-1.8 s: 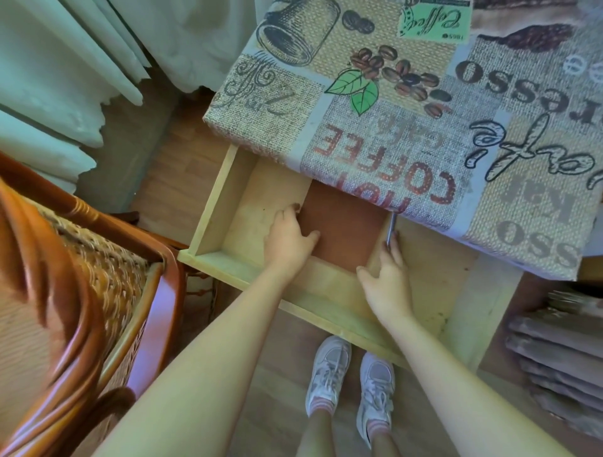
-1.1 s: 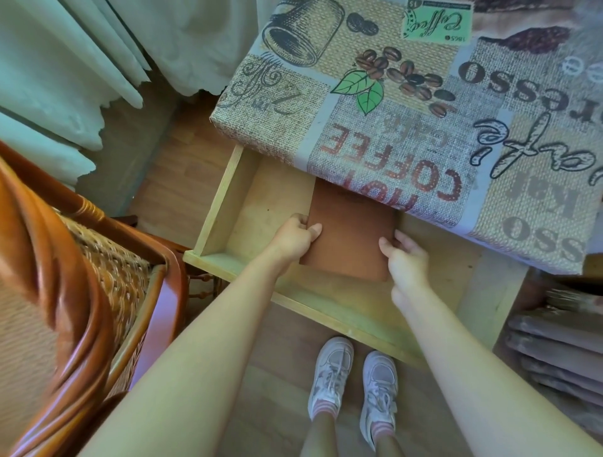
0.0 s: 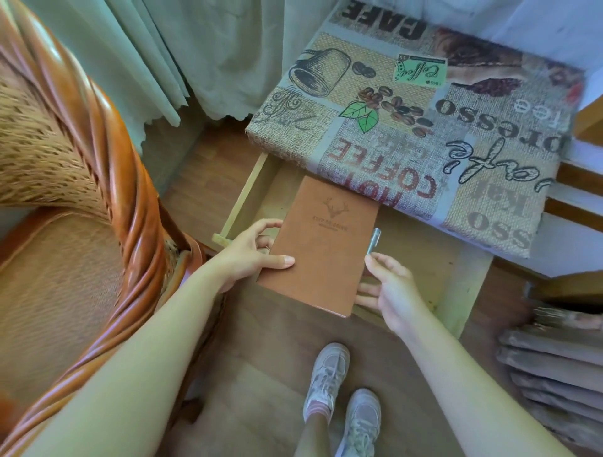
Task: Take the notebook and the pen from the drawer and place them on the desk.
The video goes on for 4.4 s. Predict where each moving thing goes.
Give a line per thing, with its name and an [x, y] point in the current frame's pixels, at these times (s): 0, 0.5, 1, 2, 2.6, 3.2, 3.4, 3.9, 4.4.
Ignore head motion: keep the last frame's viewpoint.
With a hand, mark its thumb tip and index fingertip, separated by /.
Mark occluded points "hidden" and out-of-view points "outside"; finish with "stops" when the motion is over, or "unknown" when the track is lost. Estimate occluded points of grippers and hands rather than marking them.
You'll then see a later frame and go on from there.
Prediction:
brown notebook: [321, 244] [328, 222] [380, 144] [404, 124] stops
slim white pen: [370, 253] [378, 241] [426, 168] [438, 143] stops
wooden drawer: [363, 254] [363, 254] [363, 254] [363, 254] [363, 254] [363, 254] [349, 259] [351, 247] [358, 215]
left hand: [293, 263]/[288, 227] [297, 244]/[285, 205] [352, 166]/[340, 126] [382, 138]/[372, 97] [345, 223]/[339, 182] [327, 299]/[349, 249] [331, 293]/[338, 255] [340, 275]/[353, 229] [374, 174]/[386, 148]
right hand: [363, 257]/[361, 254] [378, 230]/[373, 227] [413, 170]/[425, 148] [402, 152]/[435, 129] [358, 208]/[374, 164] [359, 220]/[369, 173] [363, 211]/[372, 169] [361, 228]/[391, 176] [410, 216]/[407, 166]

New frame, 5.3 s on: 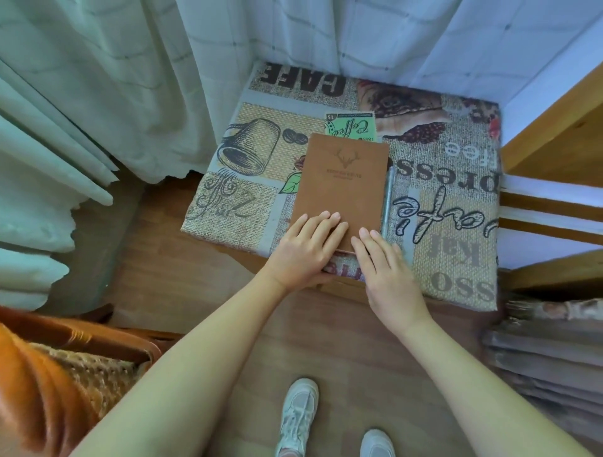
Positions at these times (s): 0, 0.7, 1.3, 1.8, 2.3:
brown notebook: [341, 190] [345, 192] [345, 192] [338, 201] [358, 181]
slim white pen: [387, 203] [388, 206] [386, 209] [385, 213] [435, 204]
left hand: [334, 272]/[337, 221] [337, 186]/[309, 156] [326, 201]/[316, 167] [314, 214]/[304, 179] [326, 197]/[315, 152]
right hand: [379, 277]/[361, 238] [387, 205]/[403, 184] [376, 218]/[387, 201] [375, 206]/[379, 200] [429, 193]/[429, 188]

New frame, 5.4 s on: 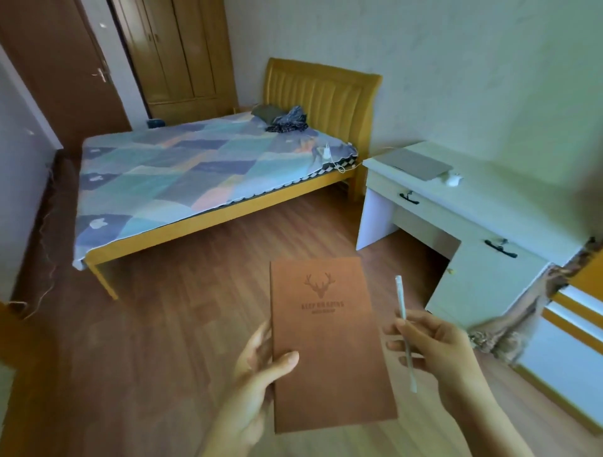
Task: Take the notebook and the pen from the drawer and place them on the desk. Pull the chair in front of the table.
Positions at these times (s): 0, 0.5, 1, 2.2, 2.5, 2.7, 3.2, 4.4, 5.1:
brown notebook: hidden hidden [397, 210] [470, 180] [492, 188] [499, 195] [495, 210] [499, 206] [499, 206]
slim white pen: [406, 334] [402, 248] [442, 202] [503, 171] [524, 183] [528, 196] [526, 202] [521, 205] [521, 205]
right hand: [398, 322]/[395, 317] [398, 240]/[395, 237] [440, 196]/[437, 196] [504, 167]/[503, 167] [524, 179]/[523, 179] [527, 193]/[526, 195] [526, 205]/[527, 203] [534, 161]/[537, 158] [508, 173]/[517, 174]

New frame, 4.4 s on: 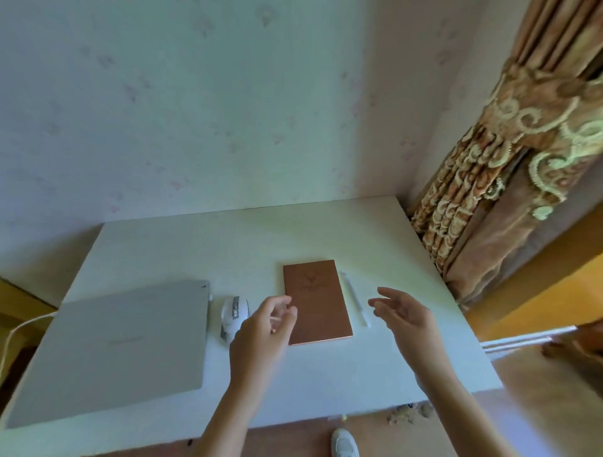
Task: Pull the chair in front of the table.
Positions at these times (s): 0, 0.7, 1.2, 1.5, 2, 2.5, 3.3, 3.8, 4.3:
left hand: [293, 308]/[294, 303] [378, 440]/[376, 426] outside outside unknown
right hand: [380, 304]/[376, 291] outside unknown

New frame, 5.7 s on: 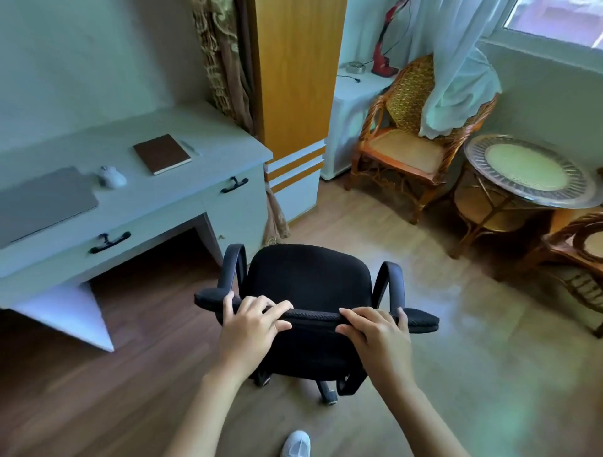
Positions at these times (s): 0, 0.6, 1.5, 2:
black office chair: [309, 316] [239, 359] [127, 342] [122, 314]
left hand: [287, 322]/[286, 310] [193, 405]/[192, 389] [59, 369]/[48, 351] [40, 309]/[42, 296]
right hand: [341, 323]/[340, 317] [255, 377]/[256, 364] [102, 313]/[104, 304] [95, 277]/[97, 270]

